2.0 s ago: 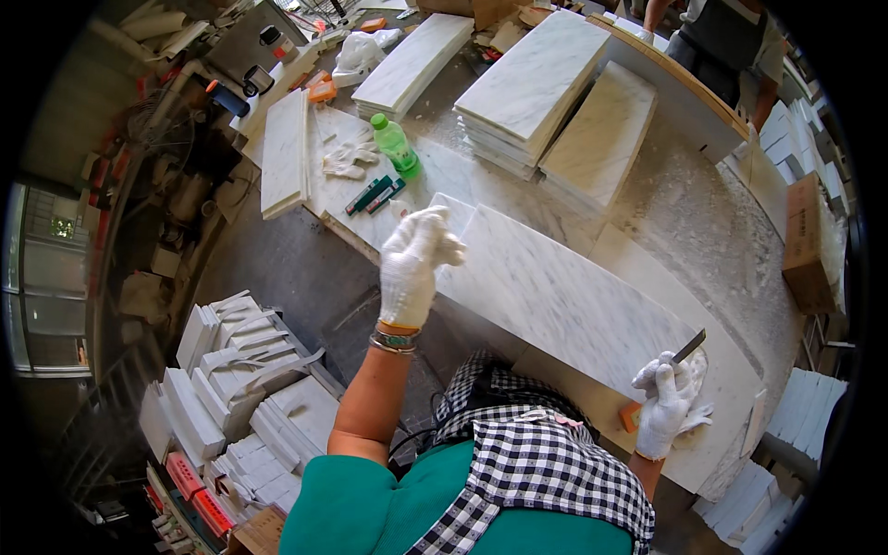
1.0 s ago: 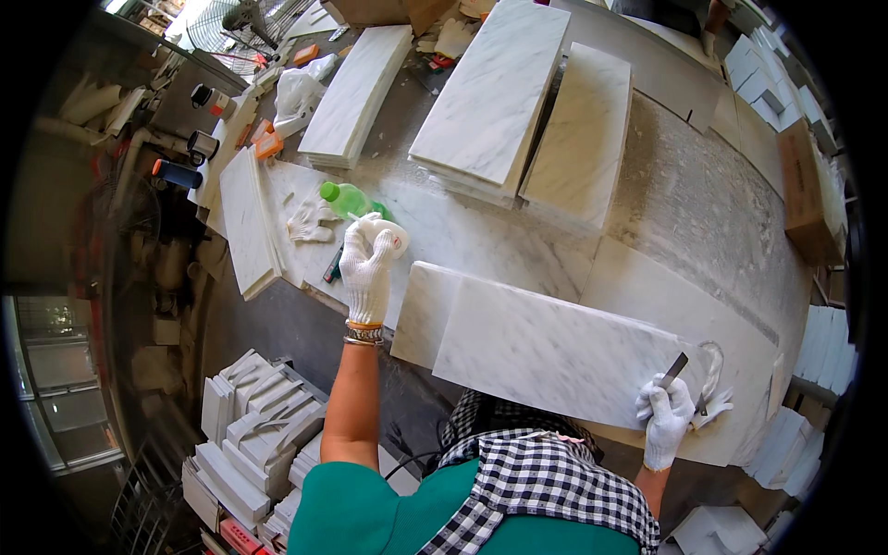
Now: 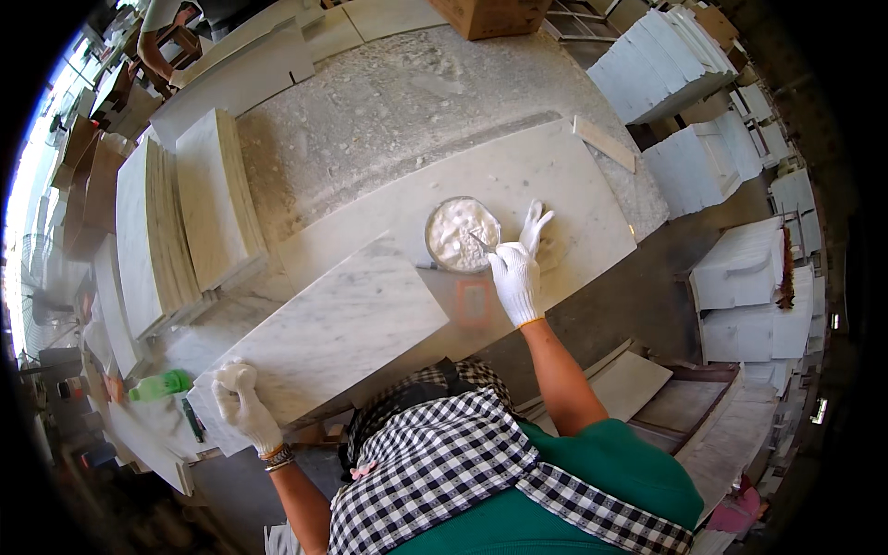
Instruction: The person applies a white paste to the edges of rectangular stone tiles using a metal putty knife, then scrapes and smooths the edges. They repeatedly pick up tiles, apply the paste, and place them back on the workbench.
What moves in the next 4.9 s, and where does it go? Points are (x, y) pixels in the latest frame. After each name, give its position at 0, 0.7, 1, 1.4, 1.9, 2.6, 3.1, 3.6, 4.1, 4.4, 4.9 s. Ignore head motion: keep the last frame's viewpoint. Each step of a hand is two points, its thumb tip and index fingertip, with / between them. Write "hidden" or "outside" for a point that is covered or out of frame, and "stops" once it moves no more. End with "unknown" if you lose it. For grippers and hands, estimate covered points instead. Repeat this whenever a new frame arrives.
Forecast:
small white glue bottle: (237, 375) (236, 375) (237, 372) (237, 372) (242, 371) (267, 390) (243, 448) (212, 397) (234, 412) (226, 444) (225, 431)
flat metal scraper blade: (481, 244) (488, 223) stops
flat metal scraper blade: hidden hidden (488, 250) (485, 253) (497, 256) (359, 309) (324, 339) (343, 325) (289, 360) (246, 365) (232, 371)
left hand: (237, 364)/(234, 360) (239, 363)/(238, 361) (240, 363)/(240, 361) (237, 362)/(236, 357) (245, 364)/(241, 361) (284, 389)/(266, 381) (256, 441)/(240, 437) (230, 395)/(213, 389) (253, 410)/(226, 400) (237, 436)/(219, 432) (233, 431)/(221, 425)
right hand: (485, 253)/(491, 247) (509, 223)/(514, 213) (498, 260)/(498, 249) (495, 261)/(492, 254) (507, 261)/(502, 254) (385, 316)/(375, 302) (344, 342)/(335, 329) (363, 331)/(355, 316) (306, 359)/(297, 349) (259, 362)/(252, 353) (244, 360)/(224, 358)

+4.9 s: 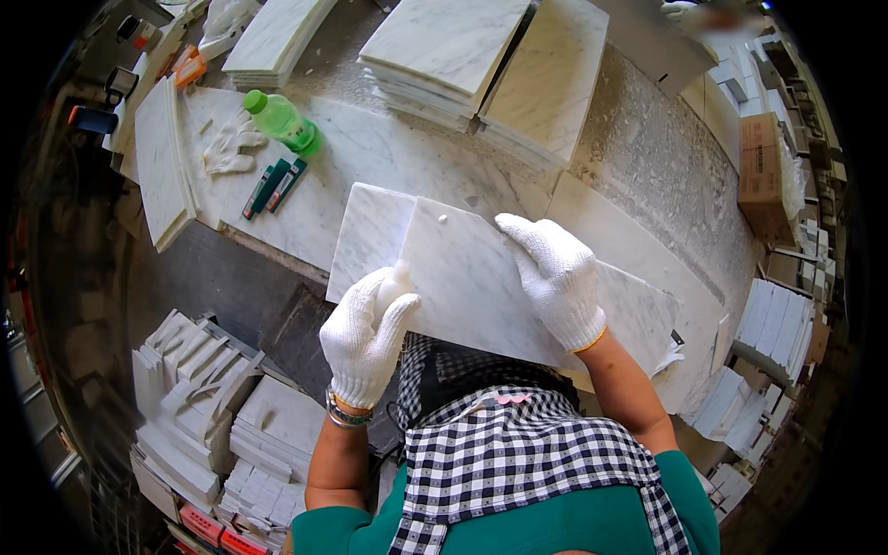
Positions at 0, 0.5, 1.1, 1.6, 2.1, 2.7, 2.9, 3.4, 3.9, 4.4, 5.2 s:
small white glue bottle: (394, 287) (415, 284) (413, 278) (414, 277) (414, 275) (420, 259) (420, 258) (417, 256) (417, 255) (392, 264) (436, 289)
flat metal scraper blade: (488, 244) (465, 231) (463, 233) (460, 233) (460, 232) (509, 251) (509, 252) (509, 252) (511, 251) (509, 252) (678, 279)
left hand: (405, 296)/(388, 271) (428, 293)/(409, 274) (428, 286)/(410, 273) (428, 284)/(411, 274) (427, 281)/(409, 272) (429, 268)/(405, 267) (429, 265)/(405, 268) (428, 263)/(405, 264) (427, 262)/(405, 262) (394, 270)/(383, 256) (431, 297)/(428, 265)
right hand: (518, 253)/(502, 227) (492, 273)/(489, 240) (493, 277)/(487, 247) (491, 275)/(485, 244) (489, 276)/(480, 236) (522, 298)/(530, 266) (523, 297)/(529, 267) (521, 298)/(529, 266) (522, 297)/(529, 266) (521, 297)/(528, 267) (667, 309)/(667, 286)

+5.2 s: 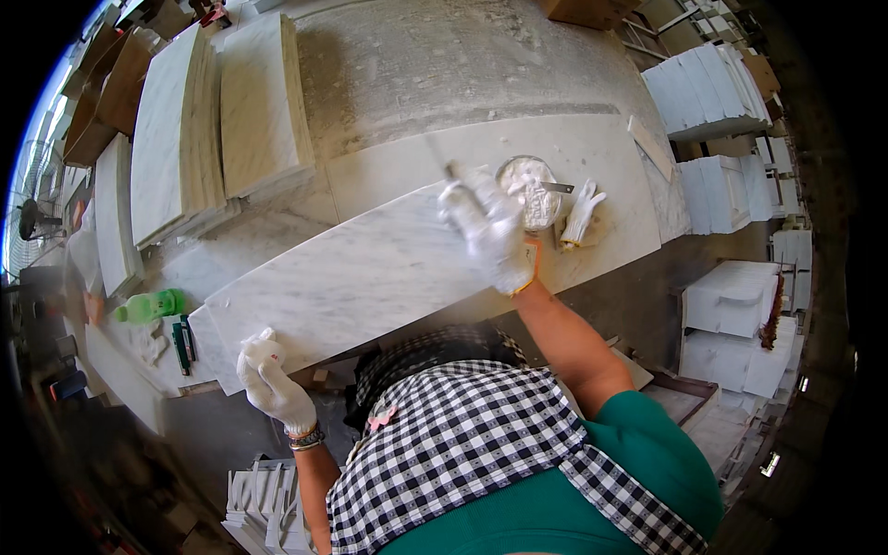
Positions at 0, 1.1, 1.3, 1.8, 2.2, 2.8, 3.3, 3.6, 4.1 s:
small white glue bottle: (261, 347) (194, 404) (192, 413) (184, 385) (208, 369) hidden hidden hidden hidden
flat metal scraper blade: (441, 157) (461, 170) (518, 128) (451, 170) (450, 166) (455, 164) (451, 169) stops
left hand: (256, 356)/(246, 336) (178, 413)/(169, 397) (175, 411)/(170, 403) (171, 367)/(166, 369) (195, 346)/(183, 342) (260, 351)/(202, 347) (240, 284)/(180, 290) (243, 284)/(182, 291) (248, 295)/(197, 304)
right hand: (451, 196)/(444, 172) (470, 203)/(454, 193) (520, 158)/(512, 141) (459, 201)/(455, 169) stops

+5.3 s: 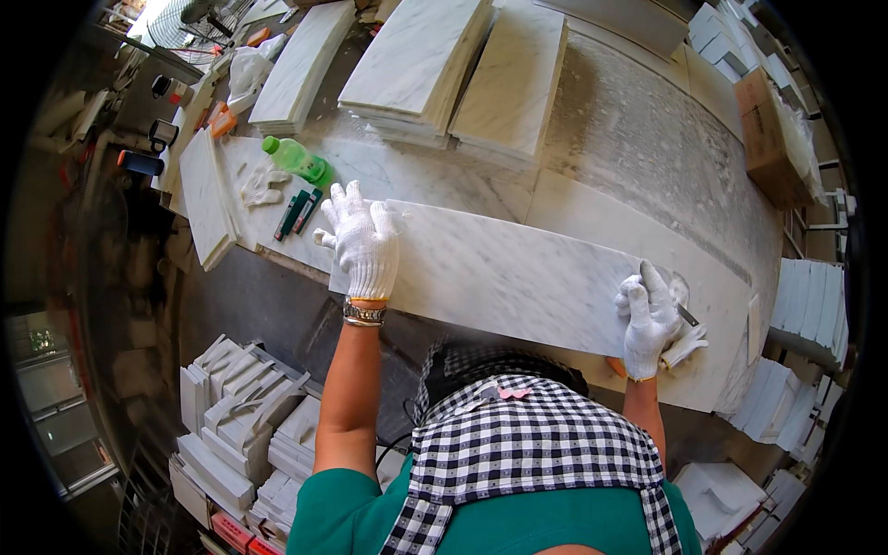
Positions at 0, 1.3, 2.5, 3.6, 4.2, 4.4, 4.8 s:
flat metal scraper blade: hidden (599, 288) (539, 338) (579, 330) (707, 316) (698, 310) (688, 291)
left hand: (389, 200)/(353, 181) (527, 321)/(530, 282) (525, 338)/(522, 332) (510, 296)/(498, 267) (627, 411)/(649, 369) (602, 379)/(617, 328) (372, 289)/(317, 272)
right hand: (632, 280)/(641, 254) (596, 325)/(604, 297) (546, 367)/(559, 326) (591, 363)/(597, 323) (696, 340)/(708, 313) (689, 335)/(698, 307) (673, 311)/(670, 296)

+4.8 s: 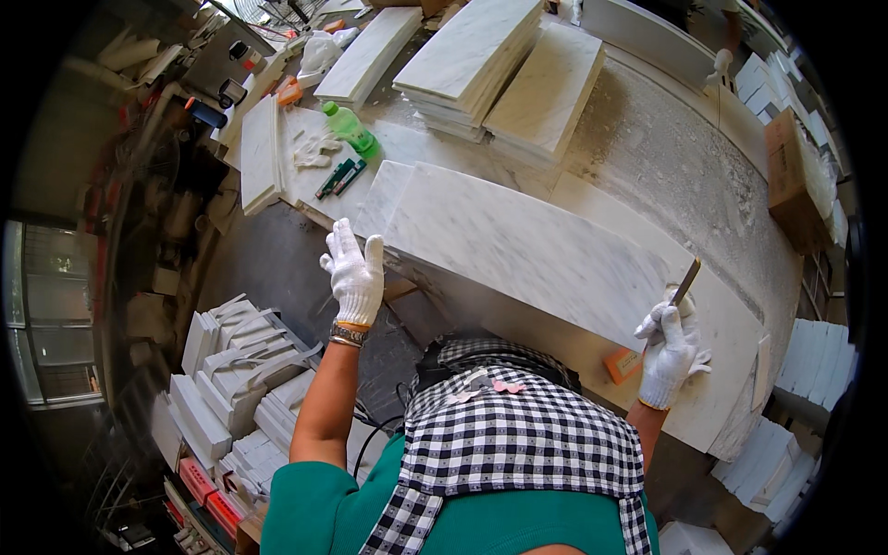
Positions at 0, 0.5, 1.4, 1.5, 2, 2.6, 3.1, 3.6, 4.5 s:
flat metal scraper blade: (685, 283) (618, 235) (476, 195) (462, 183) (447, 178) (441, 176) (446, 173) (432, 174) (610, 197)
left hand: (390, 229)/(347, 209) (458, 269)/(431, 216) (442, 209)/(405, 182) (444, 210)/(408, 183) (444, 215)/(413, 187) (444, 215)/(416, 187) (442, 210)/(416, 185) (443, 209)/(415, 184) (567, 278)/(562, 202)
right hand: (670, 301)/(668, 287) (611, 263)/(611, 258) (494, 223)/(494, 198) (479, 212)/(476, 182) (467, 205)/(461, 177) (463, 198)/(454, 175) (472, 193)/(459, 171) (456, 193)/(451, 176) (615, 214)/(625, 194)

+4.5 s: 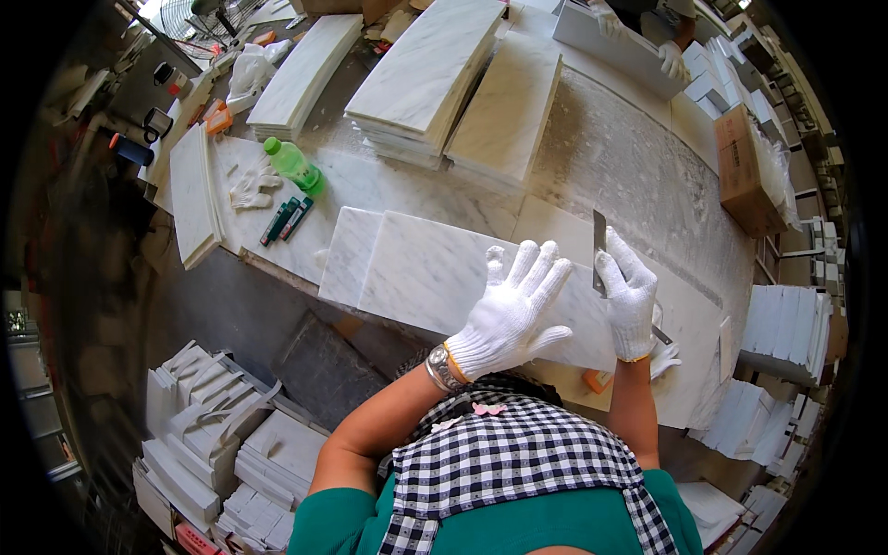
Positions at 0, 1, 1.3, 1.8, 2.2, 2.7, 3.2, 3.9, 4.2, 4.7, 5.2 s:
long white marble tile: (499, 287) (499, 287) (499, 287) (499, 287) (499, 287) (499, 287) (499, 287) (499, 287) (504, 292) (497, 321) (487, 307)
flat metal scraper blade: (599, 243) hidden hidden (644, 351) (644, 351) (644, 351) (644, 351) hidden hidden hidden hidden
left hand: (559, 325)/(551, 251) (507, 296)/(502, 259) (495, 278)/(544, 276) (501, 319)/(547, 293) (493, 285)/(467, 231) (316, 321)/(306, 304) (377, 334)/(392, 327) (454, 323)/(468, 338) (469, 317)/(487, 343) (469, 329)/(484, 342) (487, 352)/(495, 348)
right hand: (600, 255)/(606, 230) (645, 332)/(642, 335) (662, 331)/(669, 318) (577, 307)/(611, 260) (574, 306)/(609, 260) (535, 310)/(569, 253) (383, 327)/(380, 257) (645, 318)/(667, 299) (608, 297)/(630, 275) (604, 338)/(619, 322) (554, 309)/(566, 285)

